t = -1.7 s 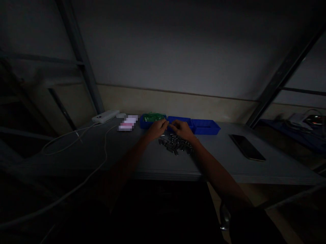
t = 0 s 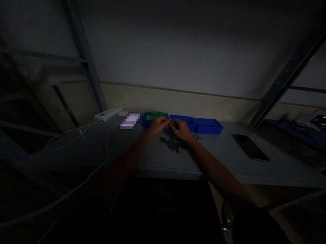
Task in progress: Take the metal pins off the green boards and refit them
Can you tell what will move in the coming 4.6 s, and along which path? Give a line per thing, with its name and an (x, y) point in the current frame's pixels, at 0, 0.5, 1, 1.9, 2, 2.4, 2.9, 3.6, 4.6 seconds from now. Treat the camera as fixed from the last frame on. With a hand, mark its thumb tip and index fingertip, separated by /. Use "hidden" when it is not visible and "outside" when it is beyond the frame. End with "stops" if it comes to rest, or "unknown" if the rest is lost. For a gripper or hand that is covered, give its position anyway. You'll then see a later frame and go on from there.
right hand: (170, 125)/(170, 125) (171, 122)/(175, 129) (171, 123)/(174, 131) (174, 119)/(173, 127) (172, 121)/(172, 124) (171, 122)/(172, 123) (173, 120)/(173, 122) (175, 119)/(175, 125) (175, 118)/(174, 126)

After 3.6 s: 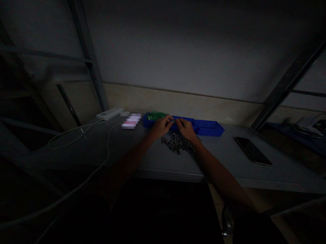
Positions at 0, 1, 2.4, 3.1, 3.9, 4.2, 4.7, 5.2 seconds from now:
left hand: (173, 122)/(174, 121) (173, 122)/(175, 122) (173, 121)/(173, 126) (172, 120)/(171, 127) (173, 121)/(172, 127) (174, 122)/(173, 126) (172, 122)/(172, 125) (173, 123)/(174, 121)

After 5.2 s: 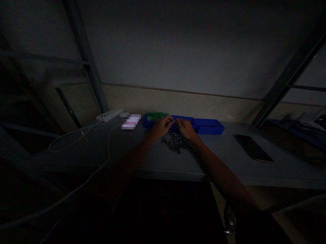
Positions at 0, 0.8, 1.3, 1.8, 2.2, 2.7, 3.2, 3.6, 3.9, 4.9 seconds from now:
left hand: (173, 123)/(174, 120) (171, 138)/(173, 139) (176, 138)/(173, 139) (177, 139)/(174, 139) (176, 139)/(173, 140) (168, 120)/(166, 128) (171, 121)/(171, 121) (170, 119)/(169, 125) (173, 121)/(171, 128) (175, 130)/(174, 130)
right hand: (176, 119)/(175, 126) (186, 120)/(187, 121) (185, 122)/(187, 122) (184, 122)/(186, 123) (183, 122)/(184, 123) (170, 126)/(172, 128) (175, 121)/(177, 129) (174, 122)/(175, 125) (181, 116)/(183, 125) (194, 129)/(196, 136)

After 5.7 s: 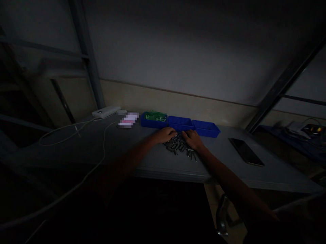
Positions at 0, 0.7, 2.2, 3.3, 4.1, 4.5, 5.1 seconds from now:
left hand: (176, 134)/(176, 134) (165, 124)/(167, 122) (169, 126)/(169, 130) (173, 125)/(174, 125) (174, 125)/(174, 125) (172, 123)/(171, 127) (173, 124)/(171, 128)
right hand: (183, 132)/(183, 136) (186, 124)/(188, 123) (174, 131)/(173, 132) (177, 126)/(181, 133) (178, 126)/(177, 130) stops

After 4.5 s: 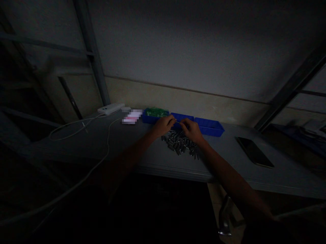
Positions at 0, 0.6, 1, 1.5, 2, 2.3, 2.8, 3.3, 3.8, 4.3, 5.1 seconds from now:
left hand: (175, 120)/(174, 124) (176, 121)/(174, 125) (169, 133)/(169, 133) (170, 125)/(171, 126) (175, 124)/(175, 125) (174, 122)/(173, 127) (175, 122)/(175, 125) (176, 124)/(174, 129) (176, 123)/(174, 128) (176, 123)/(177, 122) (174, 124)/(176, 126)
right hand: (180, 124)/(179, 124) (181, 123)/(180, 126) (206, 116)/(206, 120) (185, 122)/(185, 119) (180, 126)/(179, 127) (179, 126)/(178, 127) (180, 123)/(180, 125) (231, 130)/(243, 131) (183, 126)/(182, 124) (182, 124)/(181, 128) (180, 125)/(179, 127)

